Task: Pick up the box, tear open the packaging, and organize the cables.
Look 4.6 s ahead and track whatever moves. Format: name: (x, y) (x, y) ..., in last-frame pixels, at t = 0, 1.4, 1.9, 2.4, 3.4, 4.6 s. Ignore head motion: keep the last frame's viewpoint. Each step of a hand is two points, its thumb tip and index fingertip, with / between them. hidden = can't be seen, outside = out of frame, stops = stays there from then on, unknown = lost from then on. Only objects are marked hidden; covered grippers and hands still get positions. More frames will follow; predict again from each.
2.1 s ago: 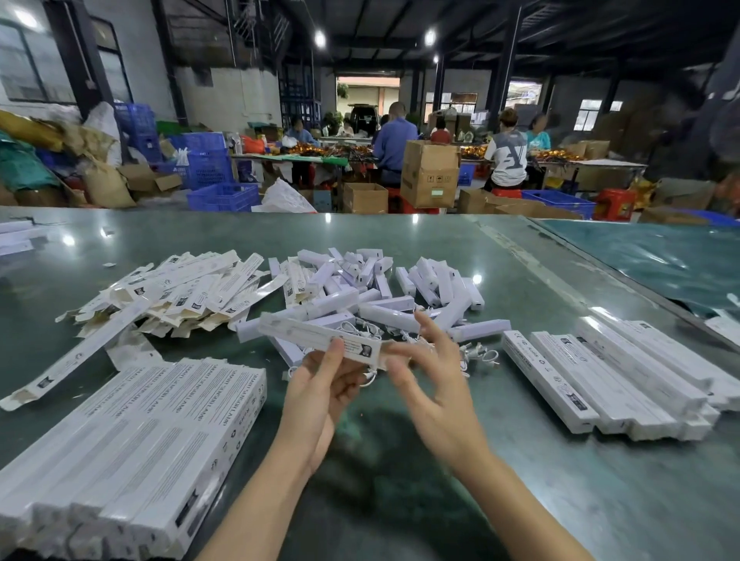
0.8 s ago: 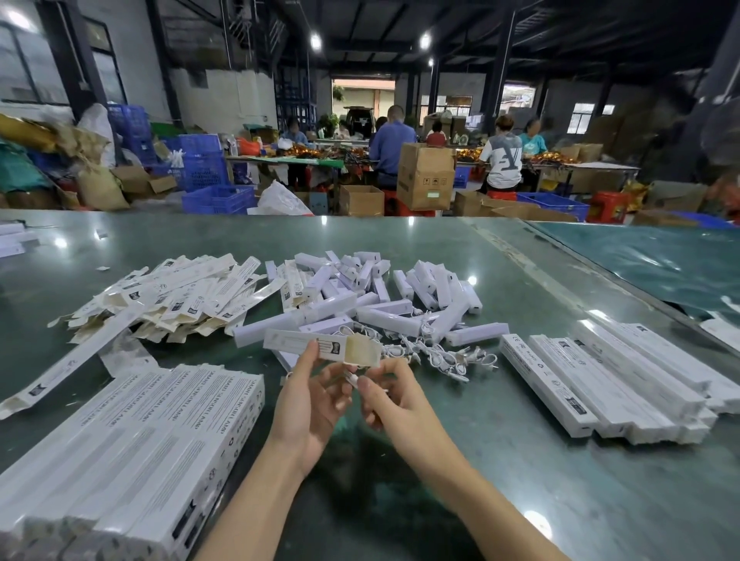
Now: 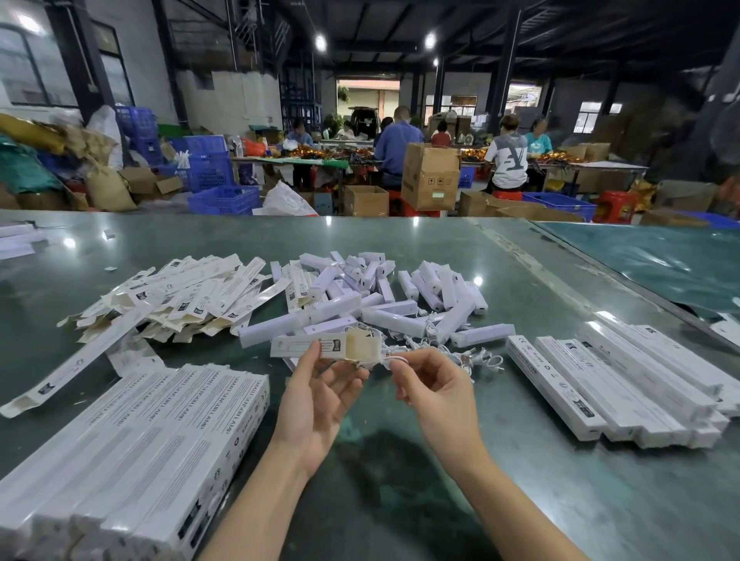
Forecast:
left hand: (324, 339)/(348, 349) (328, 342)/(351, 338) (340, 348)/(357, 342) (338, 347)/(359, 347) (343, 349)/(360, 346) (345, 352)/(354, 342)
right hand: (391, 362)/(391, 366) (382, 364)/(387, 371) (380, 368)/(381, 372) (383, 369)/(388, 376) (386, 370)/(388, 360) (387, 363)/(386, 349)

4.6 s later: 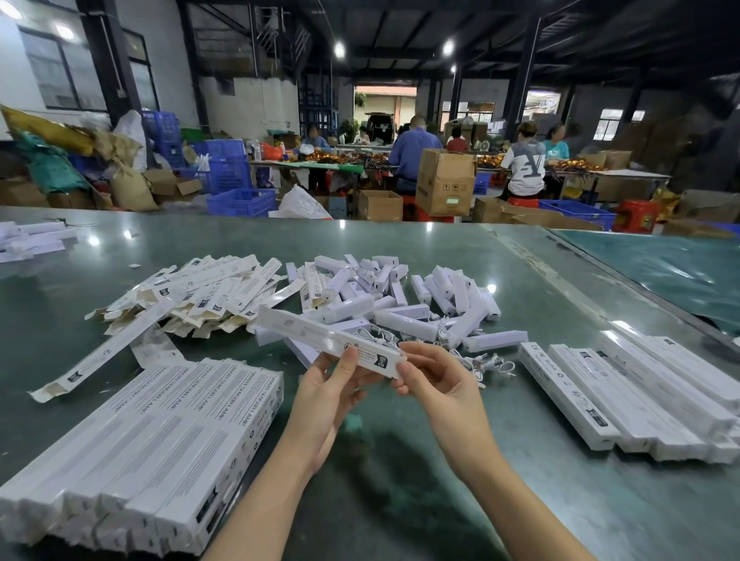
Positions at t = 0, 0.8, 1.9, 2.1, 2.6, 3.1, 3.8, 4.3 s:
long white printed box: (332, 341) (336, 342) (363, 365) (366, 367) (384, 364) (391, 367) stops
left hand: (357, 352)/(367, 343) (360, 355)/(369, 348) (303, 339)/(316, 331) (317, 346)/(311, 333) (324, 339)/(323, 331) (328, 347)/(345, 338) (330, 350)/(332, 328) (333, 356)/(333, 323)
right hand: (399, 364)/(398, 350) (391, 374)/(391, 356) (416, 384)/(418, 371) (414, 382)/(411, 362) (423, 374)/(421, 354) (430, 381)/(427, 357) (431, 385)/(426, 361) (428, 387)/(425, 364)

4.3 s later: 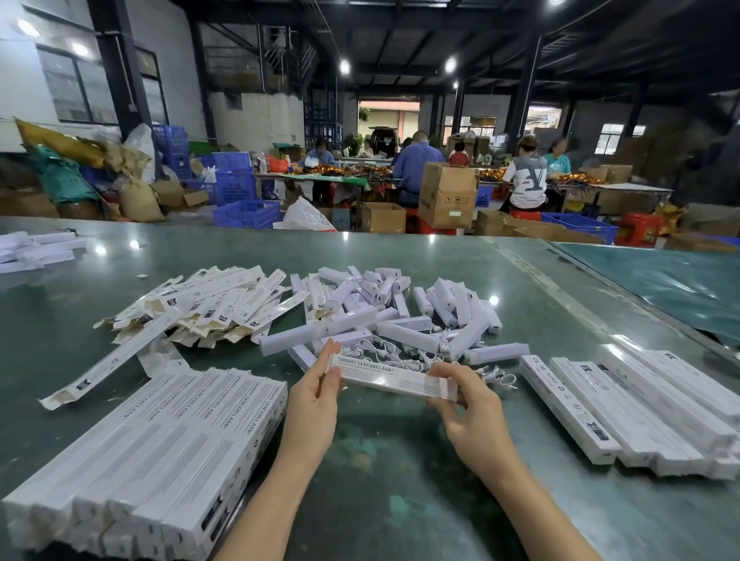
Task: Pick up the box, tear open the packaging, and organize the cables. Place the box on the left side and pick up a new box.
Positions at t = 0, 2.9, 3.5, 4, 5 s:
long white printed box: (392, 378) (220, 426) stops
long white printed box: hidden (247, 298) (263, 277) (349, 347) (390, 344)
right hand: (430, 398)/(427, 375) (226, 342)/(243, 332) (251, 334)/(268, 314) (394, 412)/(383, 394) (404, 386)/(423, 370)

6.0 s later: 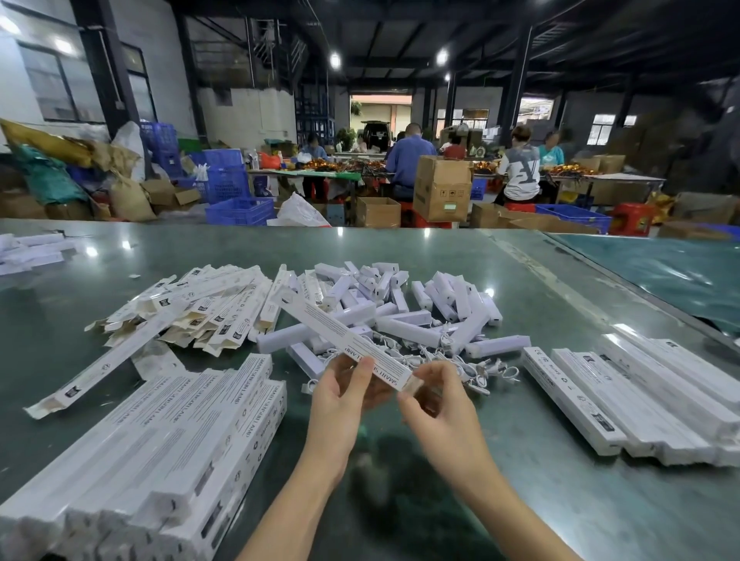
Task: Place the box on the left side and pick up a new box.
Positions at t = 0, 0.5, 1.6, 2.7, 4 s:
long white printed box: (349, 341) (348, 339) (341, 321) (327, 341) (329, 347)
white light bar: (408, 332) (408, 332) (408, 332) (405, 330) (429, 381)
left hand: (369, 360)/(371, 351) (361, 356)/(373, 352) (370, 355)/(363, 341) (339, 350)/(334, 348) (350, 352)/(340, 350)
right hand: (401, 391)/(408, 378) (397, 382)/(388, 378) (391, 390)/(398, 371) (411, 334)/(412, 312) (452, 362)/(441, 382)

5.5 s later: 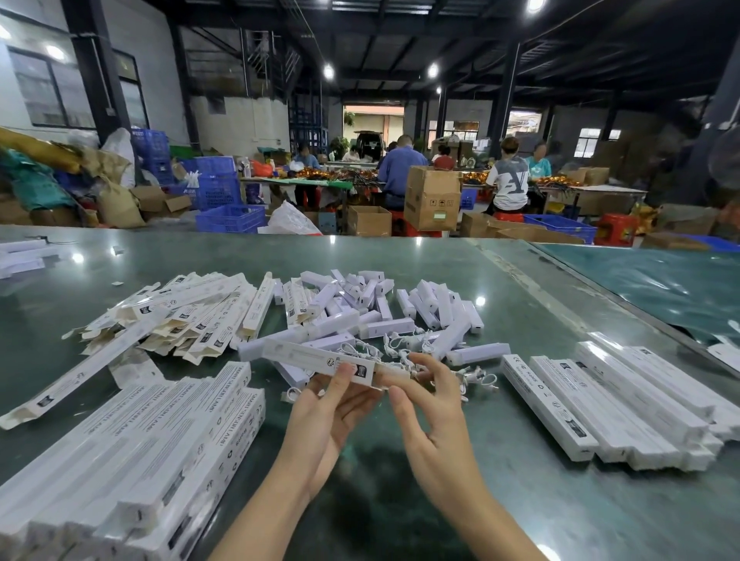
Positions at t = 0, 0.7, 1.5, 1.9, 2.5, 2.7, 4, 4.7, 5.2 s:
long white printed box: (320, 361) (317, 365) (321, 360) (326, 357) (330, 358) (335, 362) (344, 369) (340, 364) (348, 362)
coiled white cable: hidden (450, 381) (406, 361) (375, 375) (390, 383) hidden hidden hidden hidden
left hand: (350, 367)/(366, 360) (343, 366)/(348, 366) (323, 355)/(339, 364) (324, 353)/(350, 356) (345, 364)/(361, 362) (358, 370)/(372, 368) (366, 374)/(385, 376) (363, 376)/(375, 372) (377, 390)/(376, 377)
right hand: (388, 386)/(370, 383) (452, 396)/(457, 382) (428, 377)/(419, 372) (398, 389)/(396, 386) (396, 387)/(399, 398) (397, 388)/(399, 394) (396, 389)/(399, 383) (385, 395)/(392, 373) (389, 414)/(401, 399)

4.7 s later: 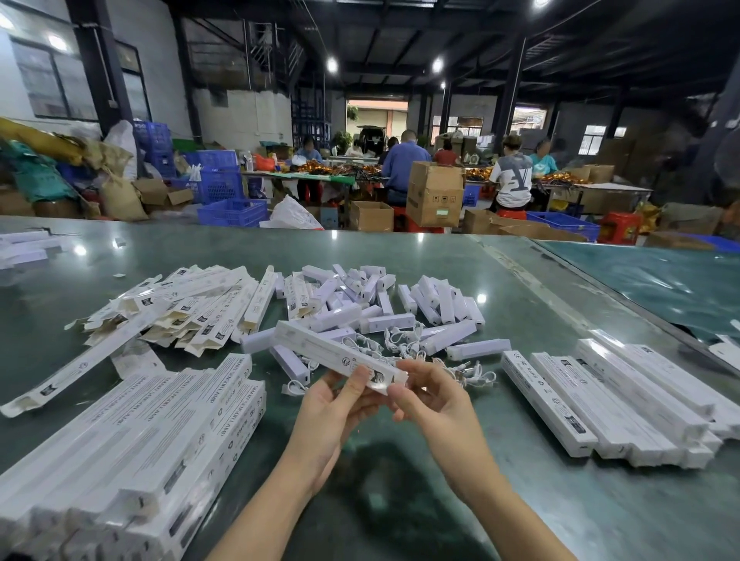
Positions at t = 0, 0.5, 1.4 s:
left hand: (364, 370)/(375, 366) (377, 384)/(377, 371) (373, 383)/(373, 369)
right hand: (386, 389)/(393, 367) (389, 408)/(401, 393) (394, 397)/(397, 385)

